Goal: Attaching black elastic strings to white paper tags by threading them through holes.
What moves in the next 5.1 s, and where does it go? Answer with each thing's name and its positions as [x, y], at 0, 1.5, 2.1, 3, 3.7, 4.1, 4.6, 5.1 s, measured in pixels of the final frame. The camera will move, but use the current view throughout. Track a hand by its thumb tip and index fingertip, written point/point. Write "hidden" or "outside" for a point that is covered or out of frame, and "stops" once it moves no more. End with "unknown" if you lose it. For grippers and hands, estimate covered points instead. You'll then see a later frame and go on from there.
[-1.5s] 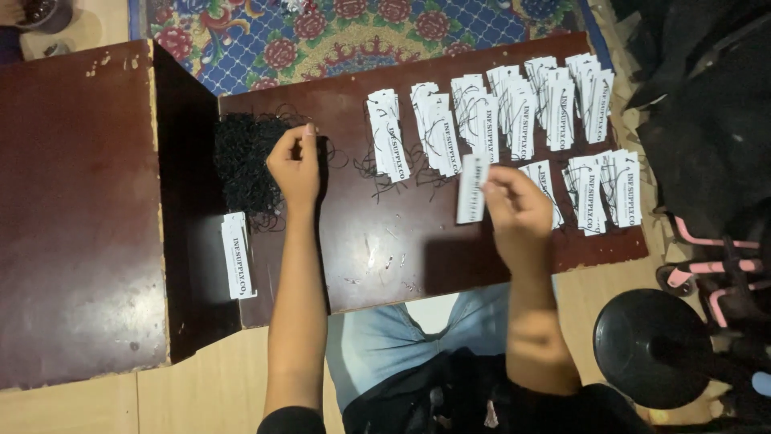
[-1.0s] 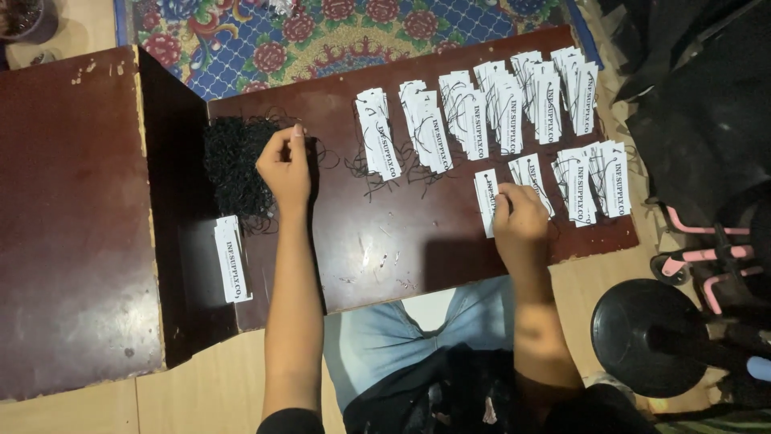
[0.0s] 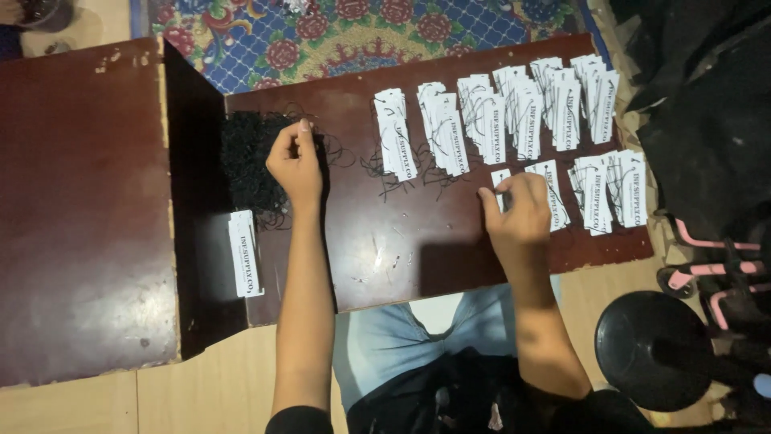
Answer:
black elastic string: hidden hidden [323, 147] [337, 145] [330, 144] [329, 145] [336, 149] [339, 150]
left hand: [301, 124]/[311, 128] [292, 127]/[303, 130] [303, 132]/[306, 122] [330, 153]/[336, 136] [327, 141]/[329, 130] [323, 144]/[324, 130] [333, 158]/[335, 145] [336, 152]/[338, 144]
right hand: [481, 185]/[498, 193] [326, 172]/[331, 171] [336, 157]/[327, 154] [348, 149]/[340, 144] [338, 155]/[337, 146] [340, 152]/[332, 154] [343, 149]/[336, 152] [346, 144]/[334, 150]

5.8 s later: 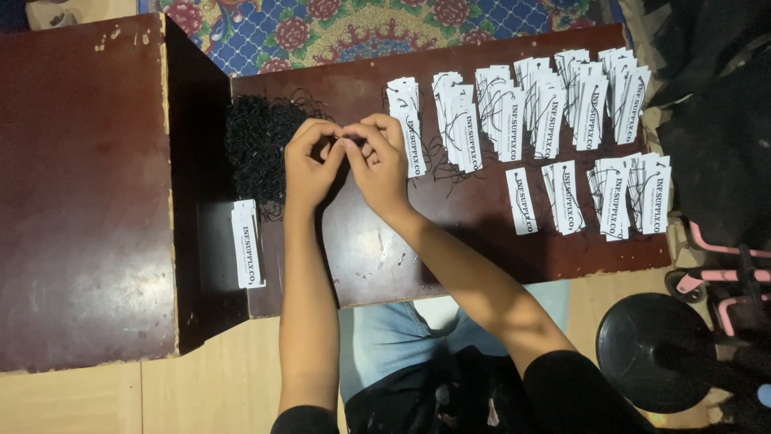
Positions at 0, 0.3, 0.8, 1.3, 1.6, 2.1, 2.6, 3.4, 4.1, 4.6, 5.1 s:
black elastic string: [341, 135] [350, 135] [343, 136] [335, 165] [342, 157] [356, 138] [337, 130] [324, 144] [323, 140] [345, 134] [343, 138]
left hand: [344, 138]/[344, 135] [344, 134]/[345, 133] [322, 125]/[323, 124] [307, 121]/[310, 118] [302, 118]/[308, 111] [307, 119]/[314, 111] [296, 118]/[293, 110] [299, 128]/[301, 113] [299, 121]/[296, 112] [325, 139]/[333, 132] [325, 141]/[325, 143]
right hand: [348, 140]/[347, 132] [359, 136]/[355, 135] [368, 142]/[360, 144] [343, 200]/[337, 202] [368, 177]/[361, 178] [407, 144]/[399, 141] [373, 136]/[370, 136] [339, 166]/[337, 160] [341, 160]/[338, 158] [365, 135]/[361, 136] [363, 136]/[358, 137]

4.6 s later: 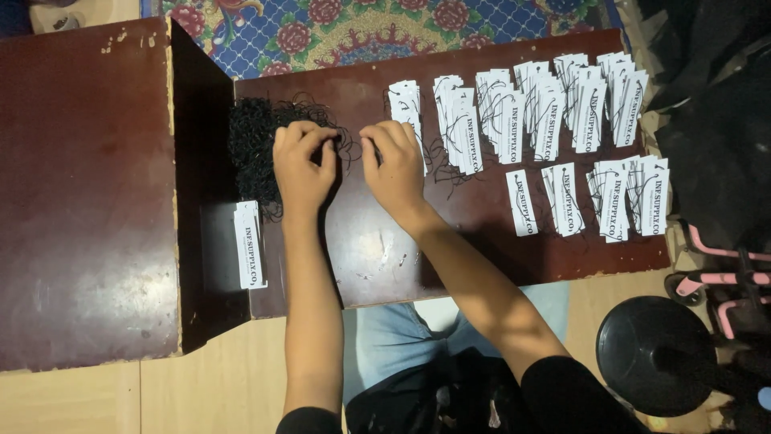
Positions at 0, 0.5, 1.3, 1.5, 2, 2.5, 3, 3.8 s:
black elastic string: [347, 136] [345, 141] [317, 130] [319, 136] [318, 141] [313, 144] [308, 146] [324, 137]
left hand: [327, 141]/[335, 135] [326, 144]/[327, 145] [303, 122]/[308, 117] [299, 122]/[303, 117] [292, 121]/[292, 111] [291, 122]/[289, 112] [279, 123]/[277, 115] [301, 122]/[300, 115]
right hand: [367, 138]/[362, 138] [364, 138]/[360, 140] [342, 162]/[347, 148] [335, 169]/[341, 159] [339, 161]/[341, 166] [326, 181]/[321, 176] [324, 178]/[320, 171] [349, 150]/[342, 143]

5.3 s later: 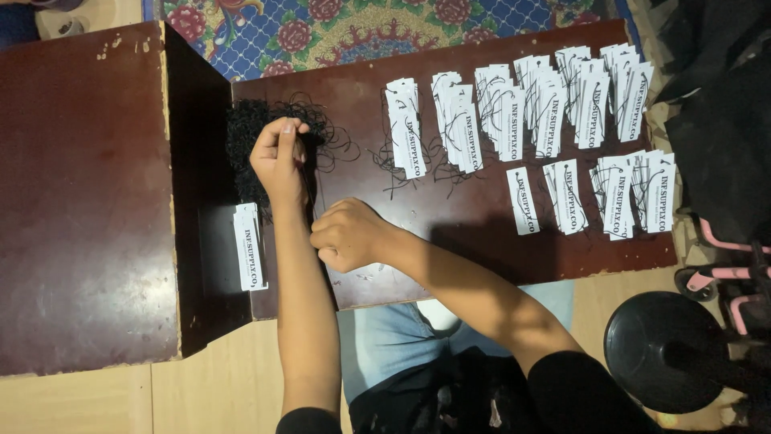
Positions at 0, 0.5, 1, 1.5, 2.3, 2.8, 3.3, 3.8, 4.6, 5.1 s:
white printed paper tag: [249, 247] [249, 247] [249, 247] [248, 248] [371, 158] [371, 152] [365, 155] [367, 157] [359, 167] [356, 154]
black elastic string: [307, 181] [317, 137] [331, 134] [331, 131] [344, 130] [351, 128] [348, 128] [352, 129] [361, 135] [356, 131]
left hand: [288, 123]/[298, 123] [304, 116]/[309, 115] [326, 121]/[327, 121] [325, 120]/[329, 121] [341, 123]/[343, 122] [356, 129]/[358, 123] [354, 130]/[355, 123] [354, 131]/[356, 126] [363, 137]/[367, 133] [345, 129]/[354, 129]
right hand: [325, 239]/[337, 250] [333, 176]/[322, 170] [241, 245]/[244, 221] [251, 238]/[241, 217] [371, 137]/[370, 133] [373, 136]/[369, 123] [370, 135]/[362, 120] [370, 139]/[365, 127] [371, 137]/[372, 139] [369, 134]/[368, 138]

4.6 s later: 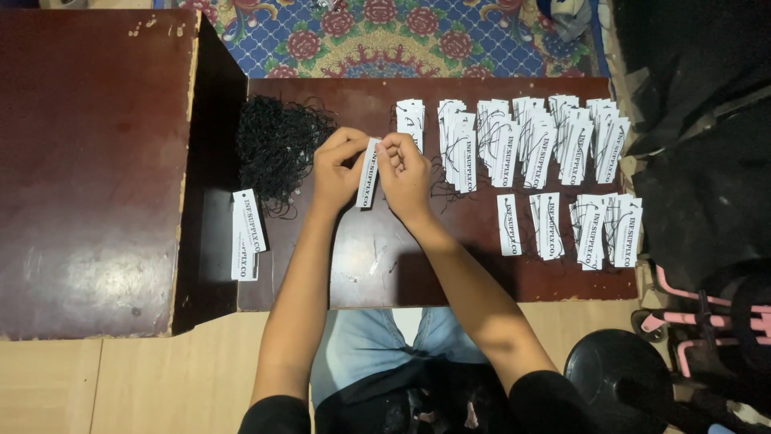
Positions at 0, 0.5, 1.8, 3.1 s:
white printed paper tag: [367, 172] [366, 161] [355, 139] [366, 154]
black elastic string: [373, 143] [369, 139] [348, 141] [367, 140]
left hand: [375, 146]/[380, 142] [359, 136]/[367, 137] [340, 122]/[341, 123] [361, 133]/[362, 129]
right hand: [381, 147]/[382, 149] [381, 144]/[379, 147] [363, 170]/[362, 169] [380, 153]/[377, 148]

